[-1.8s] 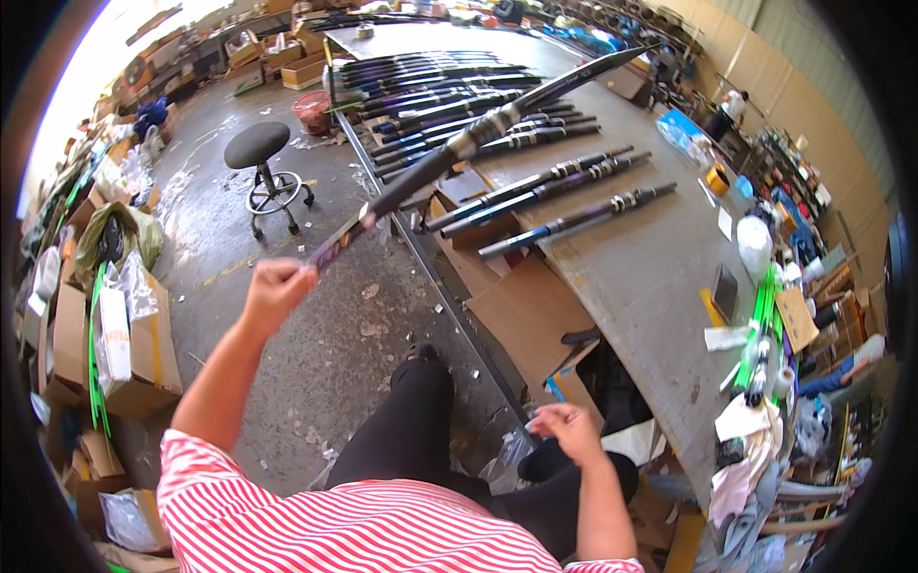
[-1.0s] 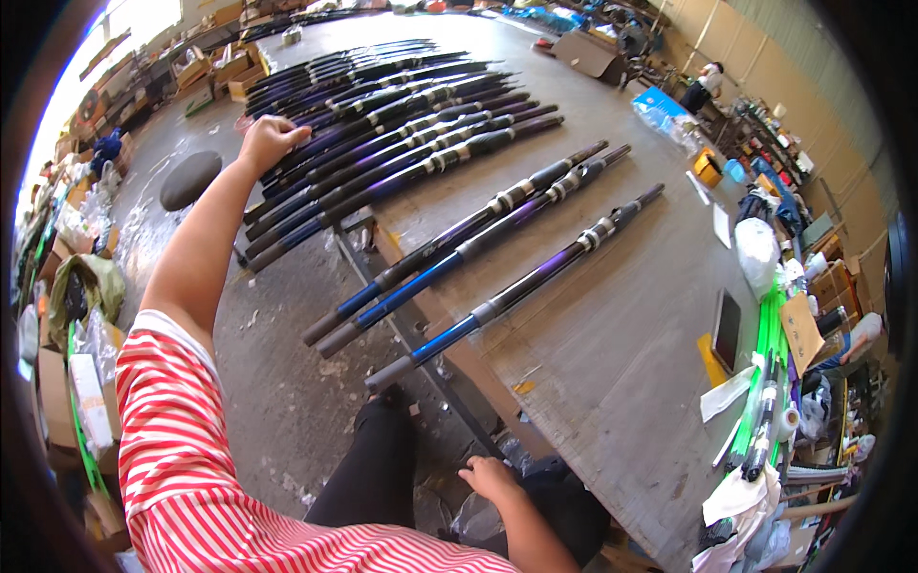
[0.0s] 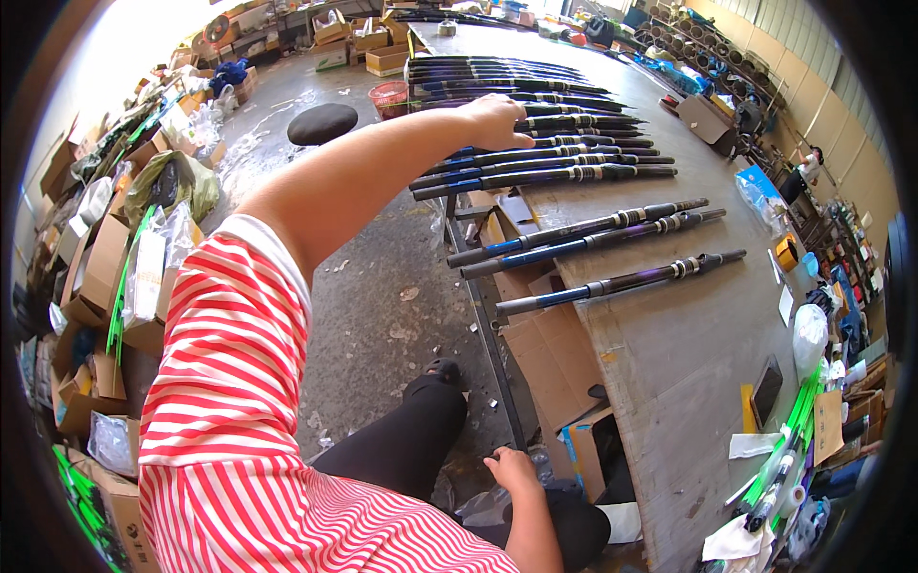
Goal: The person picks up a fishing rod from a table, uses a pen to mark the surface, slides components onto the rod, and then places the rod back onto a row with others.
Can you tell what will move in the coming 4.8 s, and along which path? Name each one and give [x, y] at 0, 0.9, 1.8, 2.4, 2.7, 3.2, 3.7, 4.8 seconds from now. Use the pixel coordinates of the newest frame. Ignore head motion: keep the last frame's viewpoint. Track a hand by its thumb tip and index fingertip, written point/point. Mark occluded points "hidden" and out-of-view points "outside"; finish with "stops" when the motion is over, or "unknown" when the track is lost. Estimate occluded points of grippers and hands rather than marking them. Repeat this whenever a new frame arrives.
bunch of dark fishing rods: [542, 160] [569, 163] [592, 195] [621, 225] stops
black and blue fishing rod with silver reel seat: [585, 228] [585, 228] [585, 228] [599, 234] [651, 373] [651, 414] [661, 426] [661, 426]
left hand: [532, 146]/[522, 115] [580, 188]/[568, 139] [607, 203]/[597, 172] [585, 247]/[551, 254] [616, 399]/[577, 409] [596, 415]/[583, 428] [466, 418]/[465, 426] [368, 437]/[387, 425]
right hand: [487, 459]/[498, 453] [483, 458]/[495, 454] [492, 459]/[503, 454] [492, 456]/[504, 453] [494, 461]/[506, 460] [659, 512]/[655, 511] [685, 485]/[700, 477] [442, 485]/[444, 476]

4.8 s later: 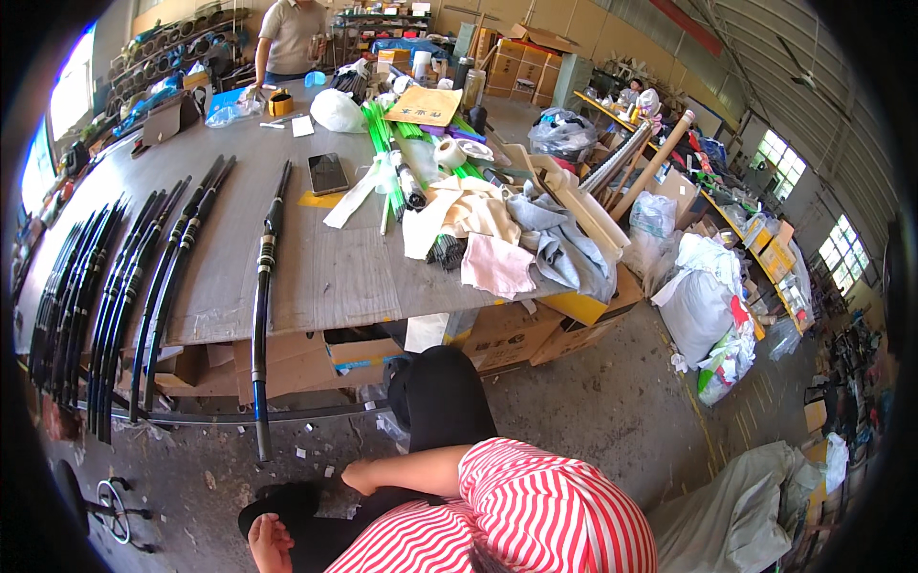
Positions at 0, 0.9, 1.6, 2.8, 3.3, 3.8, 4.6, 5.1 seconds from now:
left hand: [280, 542]/[273, 525] [277, 506]/[287, 507] stops
right hand: [367, 487]/[358, 484] [384, 478]/[379, 474] stops

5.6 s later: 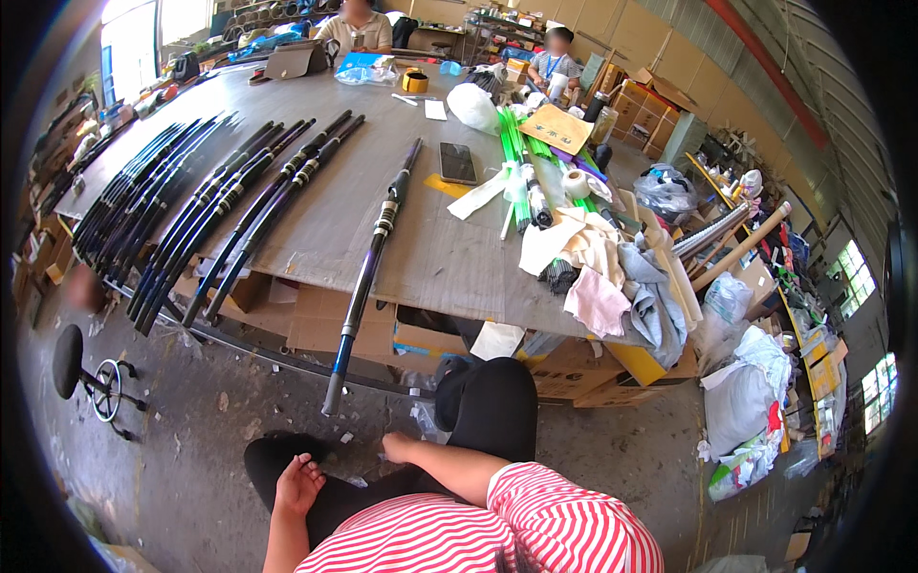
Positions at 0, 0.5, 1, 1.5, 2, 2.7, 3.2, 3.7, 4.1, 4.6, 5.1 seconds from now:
black and blue fishing rod with silver reel seat: [372, 262] [372, 262] [372, 262] [372, 262] [372, 262] [372, 262] [362, 261] [373, 215] [404, 197] stops
small pale slip of paper: hidden [334, 450] [317, 448] [302, 475] [327, 469] [474, 301] [471, 279] hidden hidden hidden hidden
left hand: [296, 455]/[307, 457] [331, 454]/[330, 450] [314, 449]/[314, 451] [302, 479]/[298, 482] [324, 470]/[318, 472] [322, 350]/[338, 345] [334, 340]/[341, 339] [359, 287]/[340, 233] [445, 324]/[435, 290] [432, 321]/[423, 275] [443, 334]/[419, 319]
right hand: [386, 453]/[389, 451] [334, 455]/[341, 450] [318, 454]/[325, 449] [311, 485]/[316, 479] [332, 476]/[336, 471] [471, 296]/[475, 307] [477, 280]/[479, 287] [481, 349]/[478, 348] [552, 463]/[551, 478] outside outside

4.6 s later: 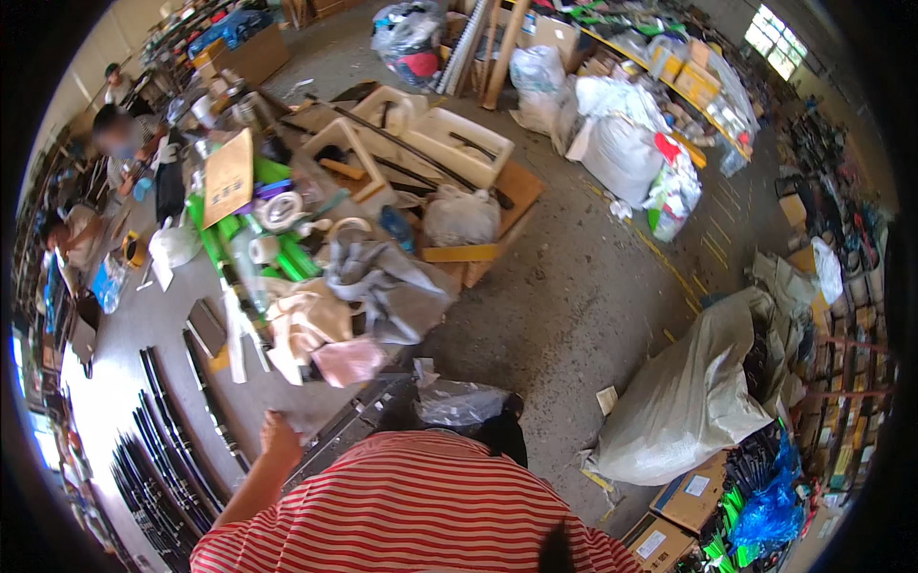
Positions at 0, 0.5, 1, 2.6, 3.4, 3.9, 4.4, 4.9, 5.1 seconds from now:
left hand: [303, 434]/[273, 414] [309, 457]/[295, 460] [464, 353]/[455, 364] [535, 147]/[541, 155] [552, 119]/[556, 124] [512, 93]/[520, 99] [446, 71]/[452, 76] [341, 57]/[343, 61] [323, 47]/[324, 51]
right hand: [516, 482]/[523, 481] [591, 494]/[590, 505] [641, 352]/[642, 360] [621, 107]/[626, 110] [558, 50]/[562, 52] [502, 49]/[505, 51] [391, 10]/[398, 12] outside outside

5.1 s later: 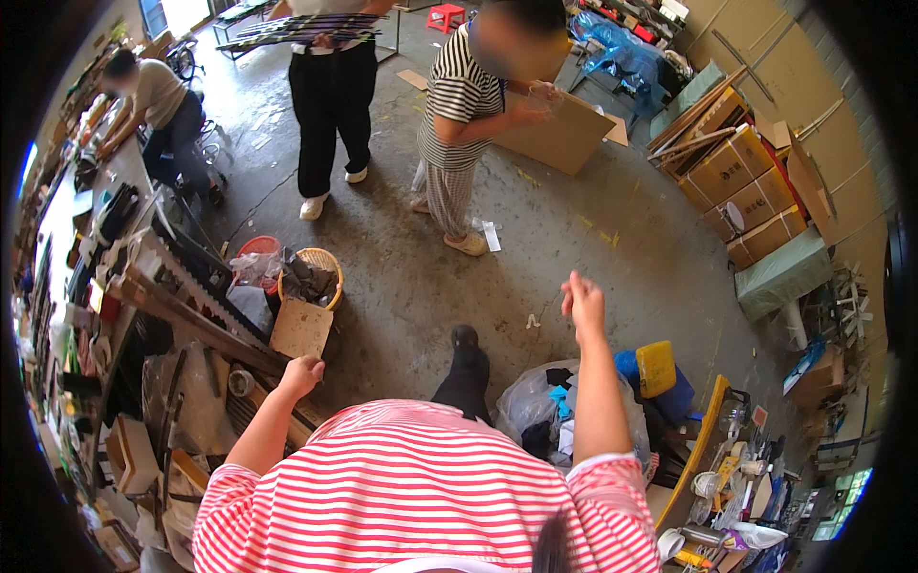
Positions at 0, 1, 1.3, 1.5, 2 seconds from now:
clear glass cup with handle: [541, 100] [609, 128] [574, 123] [544, 123] [546, 92]
left hand: [322, 368]/[320, 370] [378, 303]/[371, 305] [482, 208]/[477, 195] [518, 158]/[504, 142] [534, 103]/[513, 105]
right hand: [575, 272]/[566, 290] [614, 169]/[613, 165] [586, 150]/[587, 140] [564, 143]/[564, 131] [562, 99]/[559, 84]

